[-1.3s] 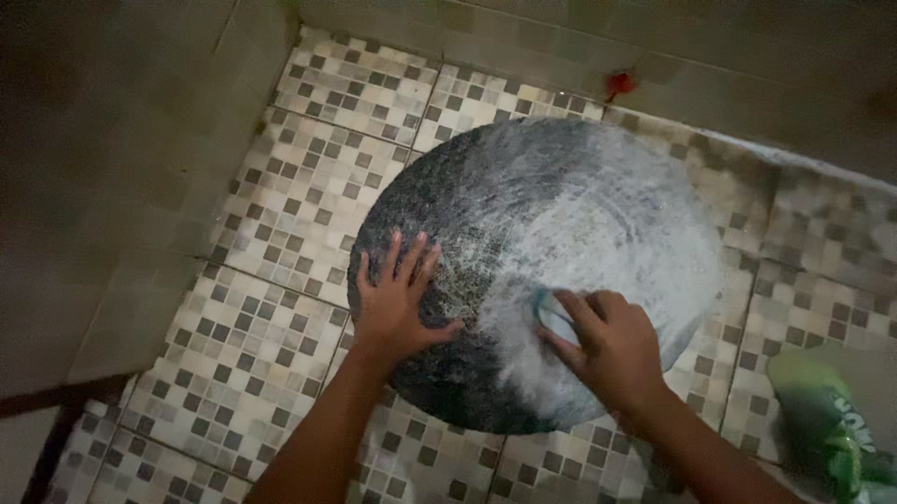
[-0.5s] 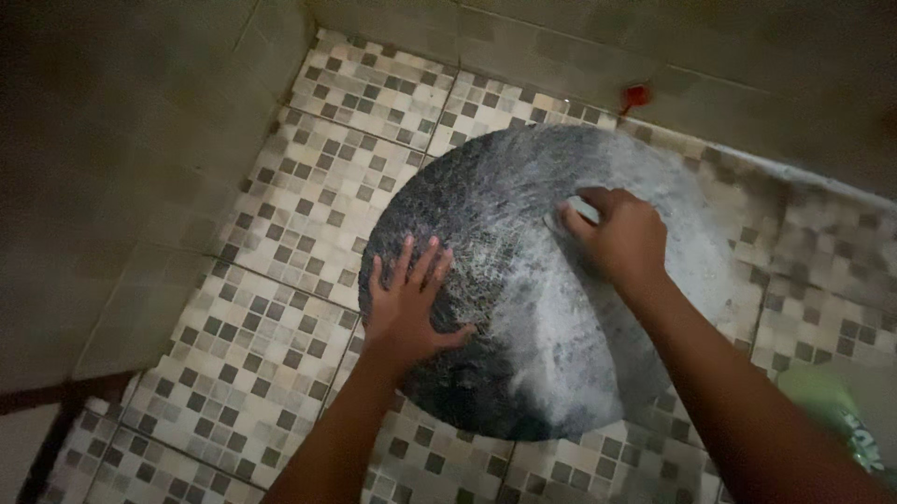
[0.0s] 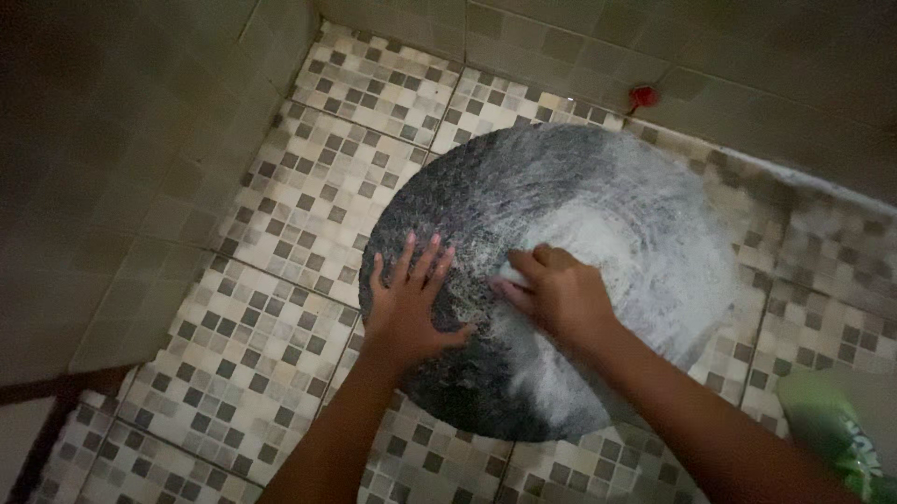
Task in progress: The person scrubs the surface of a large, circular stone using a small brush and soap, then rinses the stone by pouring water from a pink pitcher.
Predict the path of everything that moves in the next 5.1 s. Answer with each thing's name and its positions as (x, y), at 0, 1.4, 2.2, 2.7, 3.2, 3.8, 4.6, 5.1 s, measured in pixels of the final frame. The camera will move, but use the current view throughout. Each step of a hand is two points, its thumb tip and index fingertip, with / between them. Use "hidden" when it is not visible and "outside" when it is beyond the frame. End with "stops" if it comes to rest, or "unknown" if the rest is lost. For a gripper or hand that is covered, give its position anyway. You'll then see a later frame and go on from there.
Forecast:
small blue and white scrub brush: (517, 277) (585, 206) (545, 215) (576, 195) (601, 187) (598, 180) (571, 145) (563, 173)
right hand: (499, 285)/(519, 268) (556, 225)/(583, 192) (542, 203)/(545, 191) (557, 212)/(585, 167) (582, 203)/(618, 165) (575, 196)/(607, 154) (560, 158)/(590, 120) (550, 195)/(575, 156)

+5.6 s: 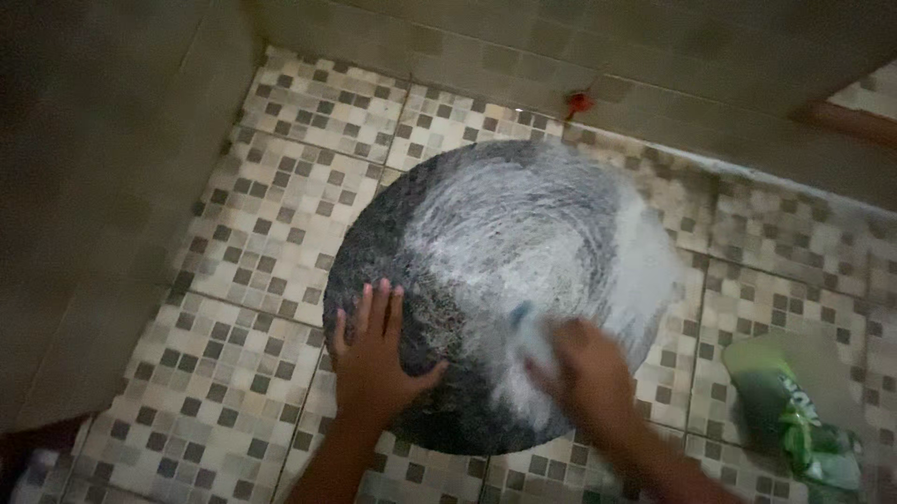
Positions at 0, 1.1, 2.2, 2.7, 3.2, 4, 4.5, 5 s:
small blue and white scrub brush: (533, 340) (647, 265) (634, 309) (632, 283) (613, 318) (617, 277) (543, 408) (556, 286)
large round dark grey stone: (498, 295) (495, 288) (491, 287) (497, 290) (477, 293) (466, 291) (470, 306) (456, 258)
left hand: (446, 363)/(393, 288) (448, 361)/(397, 285) (446, 352)/(393, 286) (448, 357)/(399, 287) (419, 347)/(392, 257) (398, 315)/(376, 263) (463, 337)/(446, 297) (484, 337)/(441, 263)
right hand: (528, 365)/(543, 327) (629, 276)/(658, 247) (609, 318)/(651, 289) (614, 294)/(641, 261) (590, 331)/(619, 296) (605, 290)/(626, 255) (546, 440)/(541, 392) (546, 309)/(562, 267)

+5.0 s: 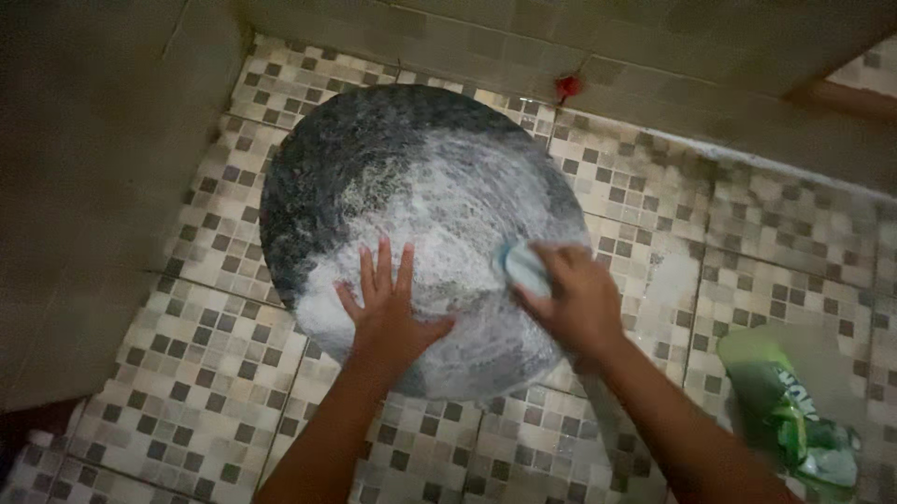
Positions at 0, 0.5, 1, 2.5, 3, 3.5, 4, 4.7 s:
small blue and white scrub brush: (526, 269) (525, 292) (466, 352) (445, 389) (518, 233) (461, 370) (440, 378) (442, 421)
large round dark grey stone: (423, 239) (418, 242) (396, 259) (390, 285) (403, 278) (390, 295) stops
left hand: (452, 322)/(408, 245) (428, 328)/(395, 235) (410, 358)/(373, 252) (358, 384)/(385, 278) (457, 366)/(397, 273) (394, 390)/(381, 285) (426, 396)/(387, 284) (405, 400)/(386, 282)
right hand: (515, 293)/(532, 249) (514, 311)/(530, 270) (467, 376)/(466, 330) (449, 417)/(444, 369) (513, 250)/(525, 203) (465, 392)/(458, 342) (461, 390)/(456, 354) (450, 452)/(445, 407)

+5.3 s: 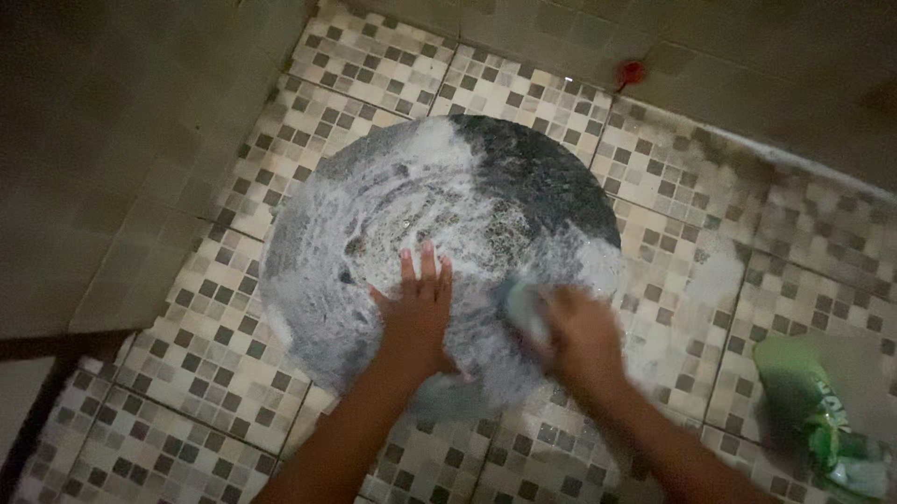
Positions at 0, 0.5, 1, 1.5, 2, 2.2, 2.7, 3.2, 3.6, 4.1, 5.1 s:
small blue and white scrub brush: (524, 308) (582, 233) (491, 304) (532, 216) (565, 256) (600, 227) (512, 379) (623, 267) (524, 417) (578, 235) (489, 270)
large round dark grey stone: (443, 266) (452, 271) (451, 269) (444, 272) (445, 278) (439, 273) (447, 273) (449, 275) (434, 285) (438, 275) (432, 273)
left hand: (458, 372)/(445, 260) (424, 384)/(458, 274) (423, 381)/(457, 271) (424, 387)/(455, 275) (490, 357)/(452, 265) (487, 361)/(453, 265) (439, 340)/(457, 273) (460, 352)/(457, 271) (445, 350)/(447, 250) (460, 354)/(456, 260) (461, 353)/(453, 257)
right hand: (515, 326)/(524, 293) (572, 255)/(593, 219) (496, 337)/(490, 288) (517, 238)/(539, 190) (566, 288)/(579, 248) (583, 246)/(602, 206) (527, 407)/(527, 365) (606, 283)/(637, 245) (523, 442)/(522, 384) (568, 257)/(583, 215) (501, 294)/(498, 257)

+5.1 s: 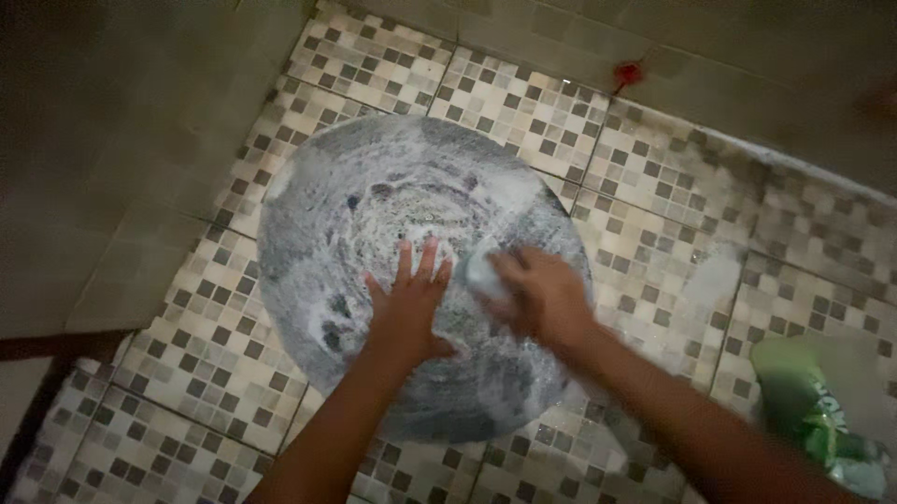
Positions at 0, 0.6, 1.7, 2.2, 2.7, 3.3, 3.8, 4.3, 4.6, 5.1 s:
small blue and white scrub brush: (485, 274) (540, 234) (508, 314) (540, 207) (438, 348) (463, 244) (500, 169) (363, 285) (426, 145) (360, 328)
large round dark grey stone: (428, 276) (428, 280) (443, 298) (454, 282) (445, 283) (452, 276) (450, 285) (458, 277) (457, 281) (448, 268)
left hand: (456, 357)/(449, 260) (448, 355)/(451, 255) (452, 380)/(446, 288) (422, 397)/(412, 293) (372, 374)/(340, 287) (403, 395)/(358, 302) (347, 366)/(348, 270) (334, 330)/(348, 249) (348, 305)/(334, 238) (313, 329)/(319, 255)
right hand: (496, 299)/(494, 261) (527, 245)/(550, 208) (520, 335)/(515, 299) (529, 227)/(551, 180) (451, 364)/(434, 322) (452, 262)/(468, 219) (484, 194)/(505, 141) (378, 311)/(365, 264) (412, 172)/(421, 126) (373, 352)/(349, 319)

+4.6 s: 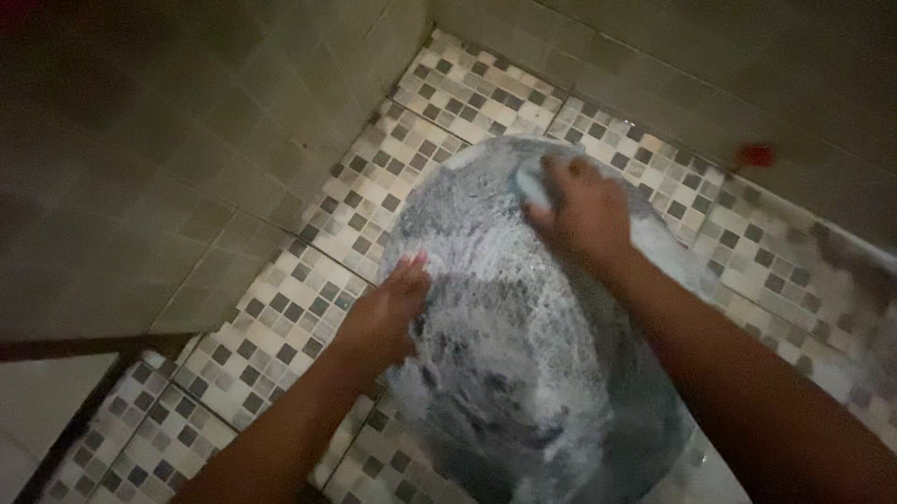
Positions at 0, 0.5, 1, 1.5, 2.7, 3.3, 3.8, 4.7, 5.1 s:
small blue and white scrub brush: (535, 186) (440, 352) (455, 177) (482, 454) (564, 336) (585, 330) (697, 240) (598, 340) (742, 229)
large round dark grey stone: (540, 322) (531, 307) (519, 285) (521, 291) (533, 308) (551, 305) (567, 304) (567, 308) (581, 287)
left hand: (429, 327)/(423, 259) (388, 343)/(408, 273) (382, 317)/(380, 265) (389, 333)/(385, 279) (444, 379)/(428, 283) (495, 368)/(478, 273) (483, 292)/(464, 215) (464, 307)/(444, 239) (496, 383)/(451, 299)
right hand: (516, 210)/(533, 167) (448, 379)/(431, 342) (450, 200)/(455, 155) (482, 457)/(488, 444) (567, 364)/(566, 317) (575, 360)/(585, 315) (683, 262)/(719, 219) (594, 370)/(598, 315) (721, 239)/(775, 203)

